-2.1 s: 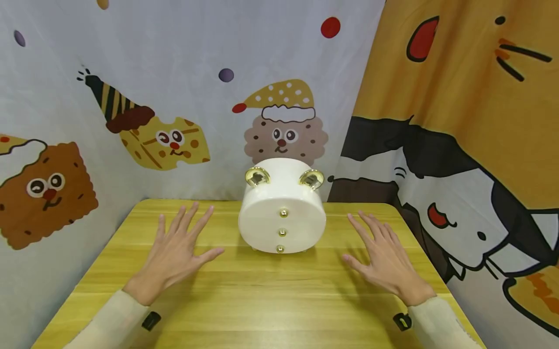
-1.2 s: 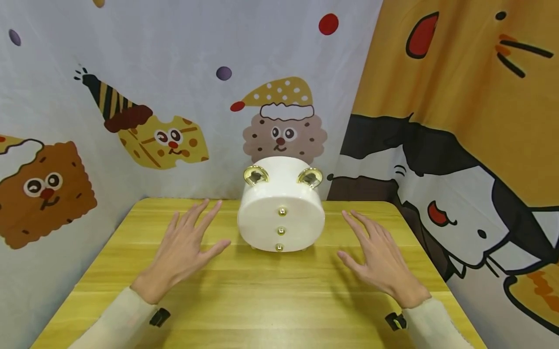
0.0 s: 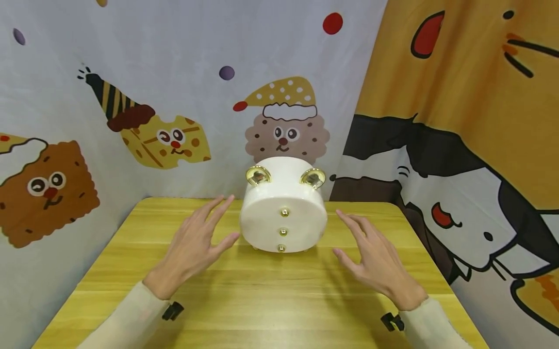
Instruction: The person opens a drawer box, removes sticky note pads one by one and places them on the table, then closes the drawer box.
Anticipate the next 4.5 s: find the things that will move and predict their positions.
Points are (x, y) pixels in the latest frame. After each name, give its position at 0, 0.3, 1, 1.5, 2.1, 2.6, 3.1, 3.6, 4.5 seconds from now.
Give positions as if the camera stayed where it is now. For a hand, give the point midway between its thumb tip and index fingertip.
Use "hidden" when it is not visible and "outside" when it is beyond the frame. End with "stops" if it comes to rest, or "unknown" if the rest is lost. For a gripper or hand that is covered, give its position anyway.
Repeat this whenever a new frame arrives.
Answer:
left hand: (236, 216) (238, 215) (239, 215) (243, 213) (248, 210) (252, 208) (255, 207) (258, 207) (266, 202)
right hand: (338, 232) (336, 231) (330, 229) (324, 227) (321, 224) (317, 222) (313, 221) (307, 220) (302, 218)

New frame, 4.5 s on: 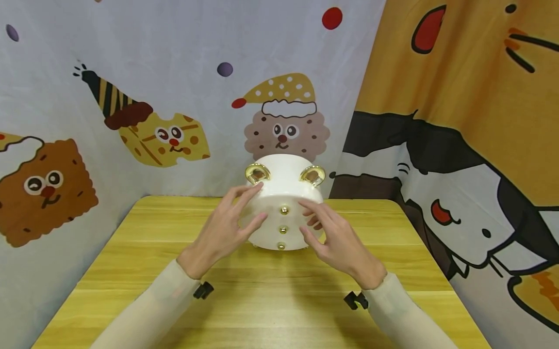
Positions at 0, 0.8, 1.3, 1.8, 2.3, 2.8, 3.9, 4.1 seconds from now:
right hand: (301, 216) (294, 215) (289, 214) stops

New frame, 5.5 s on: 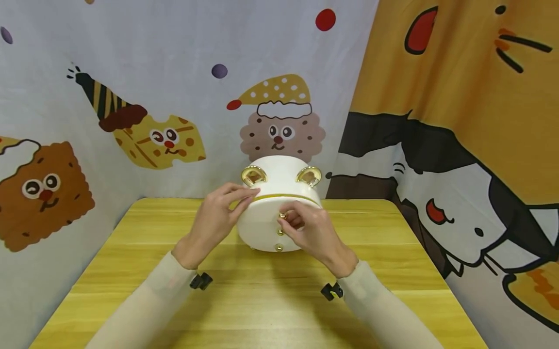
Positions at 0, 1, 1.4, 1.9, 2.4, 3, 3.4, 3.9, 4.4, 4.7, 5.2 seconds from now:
white top drawer with gold knob: (279, 209) (279, 213) (280, 215) (280, 217) (280, 219) (280, 221) (280, 223) (280, 224) stops
right hand: (281, 218) (281, 224) (282, 226) (282, 229) (282, 232) (281, 236) (282, 238) (283, 242) (282, 247) (282, 249) (283, 253)

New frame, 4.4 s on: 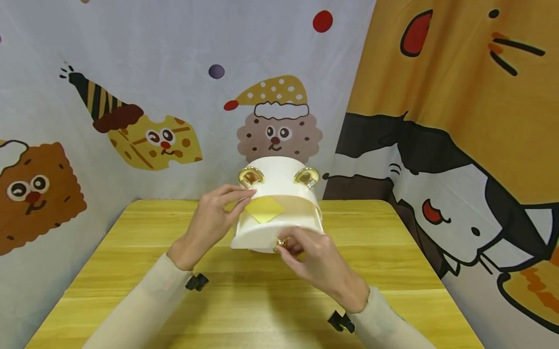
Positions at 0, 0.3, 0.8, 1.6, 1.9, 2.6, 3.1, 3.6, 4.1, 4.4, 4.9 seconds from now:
white top drawer with gold knob: (278, 227) (278, 228) (278, 230) (280, 233) (280, 235) (279, 237) stops
right hand: (280, 248) (280, 250) (280, 254) (281, 261) (282, 263) (283, 269) (283, 273) (284, 275) (286, 276) (286, 277) (289, 273)

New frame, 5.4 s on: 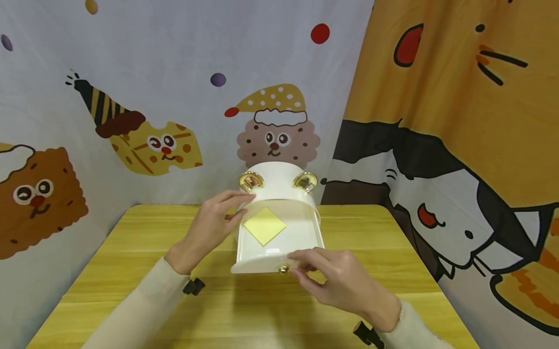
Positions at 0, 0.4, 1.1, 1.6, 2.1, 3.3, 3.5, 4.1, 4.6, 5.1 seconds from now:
right hand: (292, 268) (298, 257) (297, 228) (294, 221) (282, 224) (269, 229) (267, 229) (263, 234) stops

